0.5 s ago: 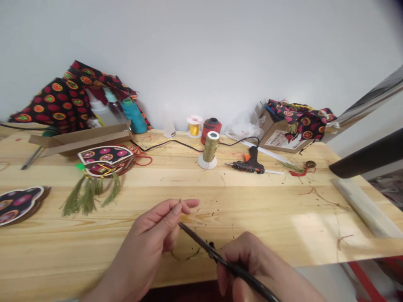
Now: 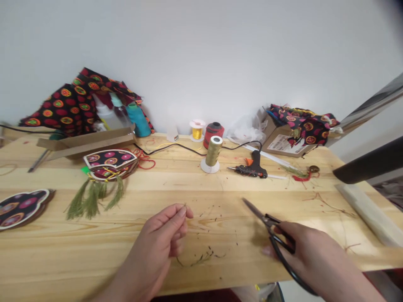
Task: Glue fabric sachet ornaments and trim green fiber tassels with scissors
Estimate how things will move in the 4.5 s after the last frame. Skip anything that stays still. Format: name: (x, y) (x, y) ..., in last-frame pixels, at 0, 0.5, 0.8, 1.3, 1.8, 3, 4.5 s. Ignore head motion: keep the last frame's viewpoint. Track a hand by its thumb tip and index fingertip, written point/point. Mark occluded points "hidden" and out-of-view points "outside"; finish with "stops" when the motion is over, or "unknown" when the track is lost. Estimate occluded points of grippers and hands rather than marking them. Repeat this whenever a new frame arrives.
black-handled scissors: (277, 235) (293, 225) stops
green thread bundle: (181, 223) (185, 220) (192, 221) (187, 220) (200, 222) (206, 221) (206, 223)
left hand: (190, 206)/(191, 218) (194, 203)/(196, 215) (201, 205)/(203, 216) (198, 205)/(204, 215) (204, 215)/(205, 236) (208, 217)/(216, 242) (212, 222)/(210, 246)
right hand: (270, 247)/(281, 251) (294, 225)/(295, 225) (226, 233)/(213, 226) (195, 256)/(200, 263) (204, 217)/(204, 219) (212, 214)/(214, 224) (207, 215)/(214, 222)

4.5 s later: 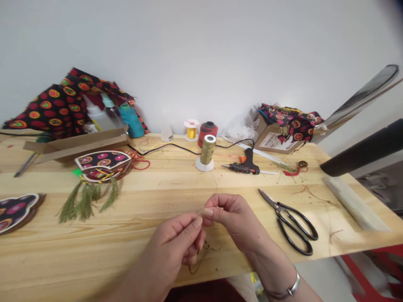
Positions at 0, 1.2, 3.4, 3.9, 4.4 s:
green thread bundle: (201, 218) (189, 212) (114, 194) (106, 212) (133, 215)
left hand: (207, 217)/(205, 239) (189, 201)/(193, 199) unknown
right hand: (201, 210)/(208, 217) (196, 194)/(184, 188) (199, 132)/(202, 139) (259, 21)/(259, 38) (255, 218)/(239, 227)

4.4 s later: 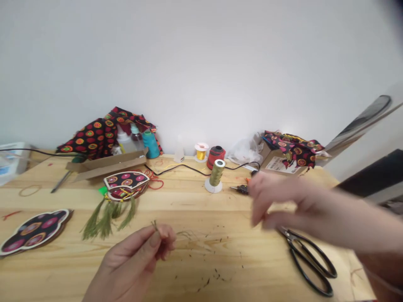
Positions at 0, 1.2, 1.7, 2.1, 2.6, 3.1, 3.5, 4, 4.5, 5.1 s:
black-handled scissors: (298, 249) (298, 249) (298, 249) (298, 249) (298, 249) (298, 249) (298, 249) (296, 245) (251, 283) (238, 280)
green thread bundle: (159, 234) (181, 224) (176, 224) (229, 243) (219, 248) (215, 244) (204, 243) (204, 245) (202, 245) (206, 256)
left hand: (164, 232)/(167, 233) (184, 221)/(187, 221) (180, 221)/(182, 220) unknown
right hand: (267, 244)/(252, 252) (211, 228)/(211, 235) (233, 221)/(234, 229) (235, 240)/(233, 253) (224, 246)/(224, 266) (222, 233)/(218, 244) (285, 236)/(278, 226) (310, 257)/(300, 243) outside outside

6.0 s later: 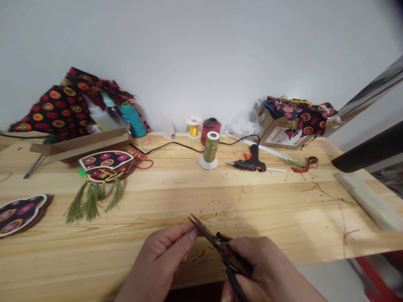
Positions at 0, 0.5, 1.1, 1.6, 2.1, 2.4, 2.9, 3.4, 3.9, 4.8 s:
black-handled scissors: (229, 258) (230, 256) (218, 275) (295, 215) (308, 211) stops
green thread bundle: (196, 232) (189, 220) (190, 217) (186, 210) (187, 206) (188, 211) (190, 212) (200, 218) (202, 220) (210, 232)
left hand: (201, 229)/(209, 224) (194, 222)/(198, 221) (194, 217)/(198, 220) (190, 211)/(191, 212) (191, 209)/(192, 209) (193, 212)/(193, 210) (197, 211)/(202, 213) (204, 216)/(210, 228) (205, 217)/(212, 232) (213, 227)/(214, 253)
right hand: (230, 286)/(226, 289) (226, 287)/(228, 295) (214, 300)/outside (285, 217)/(297, 227) (283, 209)/(279, 206) (199, 240)/(189, 236) (196, 266)/(199, 281) (206, 221)/(203, 232) (208, 219)/(207, 222) (209, 234)/(203, 226)

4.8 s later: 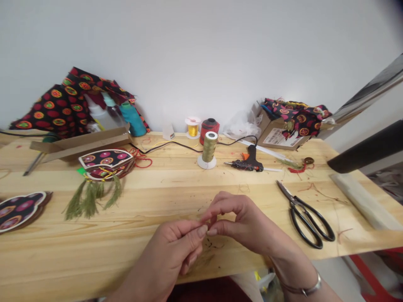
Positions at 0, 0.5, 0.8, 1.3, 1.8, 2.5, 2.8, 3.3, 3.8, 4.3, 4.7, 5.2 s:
green thread bundle: (207, 228) (205, 226) (201, 222) (204, 216) (205, 216) (202, 216) (204, 218) (204, 219) (203, 216) (206, 222) (190, 221) (179, 210)
left hand: (210, 224)/(211, 248) (210, 221)/(212, 243) (203, 218)/(212, 231) (204, 217)/(206, 233) (205, 218)/(208, 240) (202, 216)/(210, 224) (204, 219)/(211, 230) (203, 220)/(202, 247) (203, 217)/(211, 227) (209, 224)/(215, 231) (191, 215)/(195, 214) (179, 206)/(181, 196)
right hand: (206, 230)/(200, 223) (207, 223)/(207, 229) (209, 215)/(210, 226) (217, 202)/(212, 210) (208, 211)/(211, 217) (205, 221)/(206, 230) (209, 213)/(210, 224) (206, 221)/(204, 213) (207, 213)/(213, 220) (205, 215)/(211, 223) (215, 195)/(205, 190) (186, 218)/(182, 235)

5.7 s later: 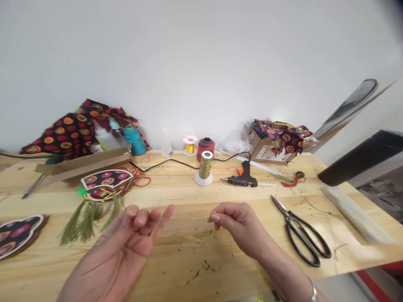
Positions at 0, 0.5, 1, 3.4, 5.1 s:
black-handled scissors: (296, 224) (296, 224) (296, 224) (296, 224) (280, 242)
green thread bundle: (130, 215) (159, 224) (189, 232) (184, 240) (185, 261)
left hand: (136, 211)/(130, 221) (162, 221)/(166, 217) (195, 232)/(199, 251) (193, 237)/(194, 249) (188, 236)/(193, 244)
right hand: (211, 215)/(210, 227) (216, 207)/(207, 200) (188, 225)/(195, 239) outside (276, 252)/(270, 230)

